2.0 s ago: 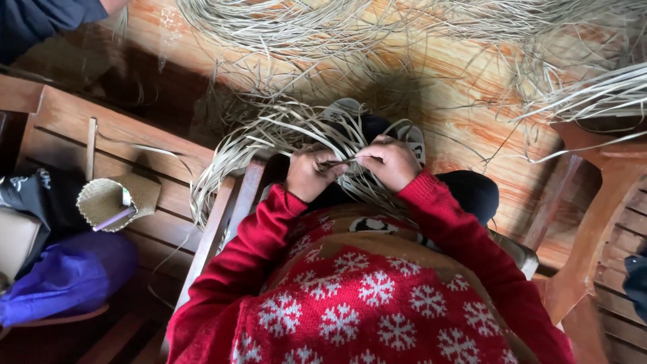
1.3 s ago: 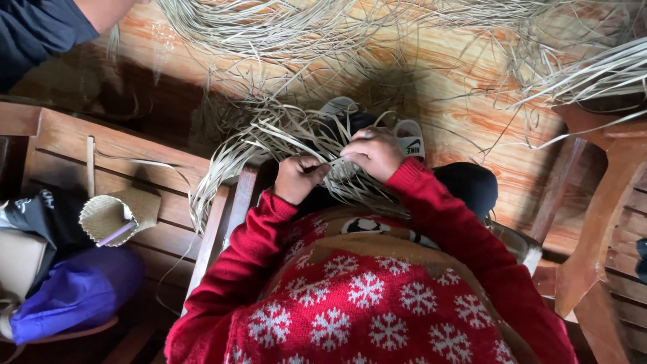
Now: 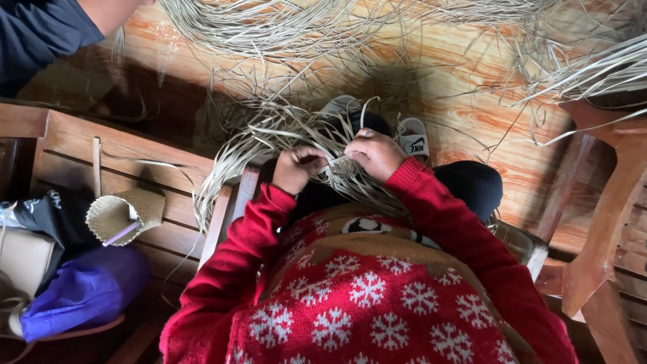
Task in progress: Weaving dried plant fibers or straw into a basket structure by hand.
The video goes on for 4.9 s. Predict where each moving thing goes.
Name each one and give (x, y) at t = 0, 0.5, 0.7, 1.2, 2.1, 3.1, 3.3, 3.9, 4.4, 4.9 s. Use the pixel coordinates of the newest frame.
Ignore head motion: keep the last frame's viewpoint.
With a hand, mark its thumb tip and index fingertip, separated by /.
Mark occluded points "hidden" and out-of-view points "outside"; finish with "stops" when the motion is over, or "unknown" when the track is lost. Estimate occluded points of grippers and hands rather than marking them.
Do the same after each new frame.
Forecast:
partly woven straw basket with loose strands: (340, 165) (345, 164) (350, 160) (350, 161) (354, 163) (352, 161) (350, 162) (353, 167) stops
left hand: (328, 164)/(328, 156) (335, 161)/(332, 154) (342, 158)/(339, 150) (347, 162)/(345, 157) (345, 160)/(345, 154) (345, 160)/(348, 156) (347, 162)/(346, 159) (351, 163)/(351, 163) (357, 168)/(351, 166) (352, 162)/(350, 162)
right hand: (349, 155)/(348, 155) (353, 151)/(351, 150) (358, 145)/(356, 143) (346, 147)/(348, 147) (362, 160)/(364, 154) (350, 176)/(350, 174) (352, 167)/(348, 166) (357, 156)/(361, 153) (351, 154)/(360, 154) (358, 170)/(365, 165)

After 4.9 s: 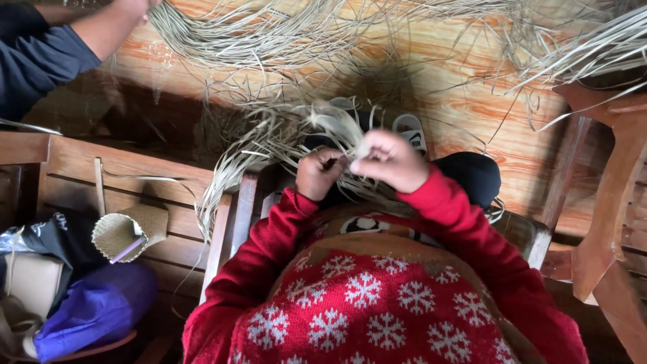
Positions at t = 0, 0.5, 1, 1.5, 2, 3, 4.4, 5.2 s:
left hand: (346, 162)/(345, 162) (344, 152)/(345, 152) (348, 159)/(344, 162) (354, 167)/(352, 165) (354, 165)/(354, 162) (356, 167)/(356, 164) (349, 162)/(346, 169) (356, 150)/(356, 154)
right hand: (352, 168)/(358, 163) (357, 159)/(366, 156) (351, 172)/(355, 173) (354, 153)/(374, 152) (353, 151)/(372, 153) (355, 156)/(362, 152) (358, 181)/(374, 180) (360, 157)/(368, 162)

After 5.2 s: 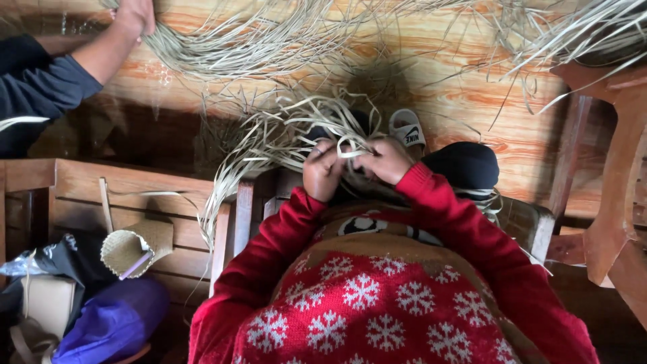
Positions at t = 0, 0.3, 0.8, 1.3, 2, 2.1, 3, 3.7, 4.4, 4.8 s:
left hand: (347, 149)/(348, 153) (344, 151)/(342, 155) (355, 157)/(348, 155) (356, 157)/(352, 152) (357, 159)/(353, 150) (356, 158)/(352, 151) (360, 162)/(357, 155) (353, 155)/(349, 155) (353, 165)/(347, 163) (356, 164)/(352, 165)
right hand: (354, 155)/(362, 159) (349, 169)/(351, 170) (357, 152)/(360, 139) (360, 145)/(368, 138) (353, 144)/(357, 140) (354, 143)/(358, 139) (350, 147)/(364, 149) (361, 169)/(363, 166) (354, 172)/(357, 159) (359, 158)/(374, 157)

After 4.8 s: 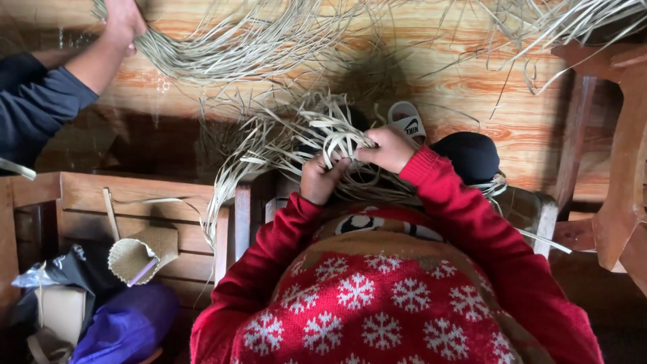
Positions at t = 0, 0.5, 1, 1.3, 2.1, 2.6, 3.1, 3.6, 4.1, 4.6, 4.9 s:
left hand: (352, 161)/(347, 162) (353, 163)/(351, 158) (365, 164)/(355, 156) (356, 159)/(348, 158) (348, 150)/(339, 149) (346, 151)/(336, 151) (354, 161)/(347, 159) (355, 167)/(347, 162) (343, 159)/(341, 156) (341, 161)/(340, 161) (340, 146)/(337, 147)
right hand: (355, 155)/(370, 153) (356, 149)/(360, 143) (346, 157)/(367, 155) (351, 164)/(373, 162) (353, 136)/(365, 134) (347, 164)/(364, 163) (354, 149)/(370, 144) (341, 160)/(365, 155) (345, 176)/(365, 171) (349, 169)/(365, 173) (345, 148)/(350, 142)

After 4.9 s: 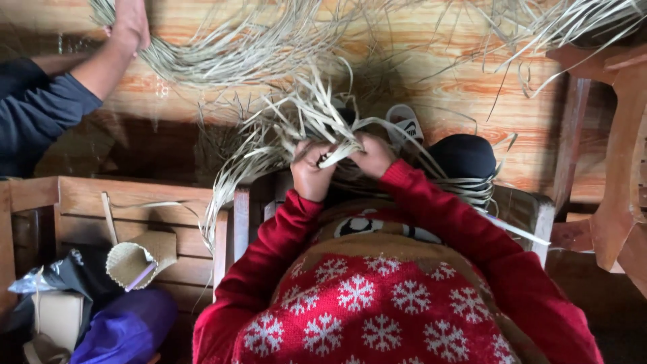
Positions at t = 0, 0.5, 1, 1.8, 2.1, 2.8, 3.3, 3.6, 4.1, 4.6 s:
partly woven straw basket with loose strands: (342, 150) (338, 151) (342, 149) (337, 149) (342, 145) (350, 147) (334, 149) (334, 155) (329, 138) (321, 141)
left hand: (338, 146)/(334, 147) (334, 158)/(329, 156) (337, 155)/(333, 152) (339, 154)/(334, 149) (338, 149)/(338, 148) (325, 123)/(320, 111) (93, 69)/(102, 74) (4, 82)/(11, 84) (162, 185)/(158, 182) (179, 198)/(180, 195)
right hand: (343, 148)/(347, 142) (344, 162)/(354, 163) (343, 155)/(344, 147) (342, 167)/(364, 144) (327, 190)/(328, 182) (350, 185)/(362, 178) (368, 198)/(367, 188) (381, 193)/(375, 189) (403, 170)/(406, 166) (409, 188)/(399, 176)

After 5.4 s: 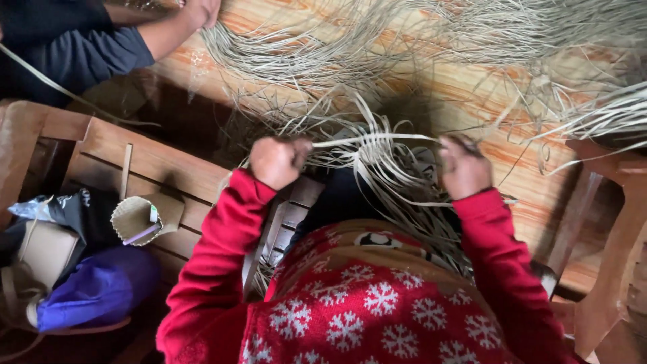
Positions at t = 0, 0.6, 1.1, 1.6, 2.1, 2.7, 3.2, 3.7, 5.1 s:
single flat straw strip: (372, 136) (364, 143) (299, 136) (317, 141) (334, 145) (307, 142) (310, 135) (317, 146) (357, 161)
left hand: (302, 153)/(308, 151) (295, 147)/(298, 143) (201, 134)/(202, 132) (285, 153)/(298, 145) (270, 140)/(277, 138) (219, 116)/(213, 131) (212, 113)/(211, 110) (245, 124)/(239, 119) (359, 163)/(354, 151)
right hand: (441, 151)/(438, 144) (433, 152)/(428, 154) (433, 150)/(430, 153) (408, 146)/(399, 127) (399, 152)/(397, 157) (402, 159)/(400, 153) (408, 153)/(407, 165) (397, 150)/(390, 137) (364, 169)/(362, 188)

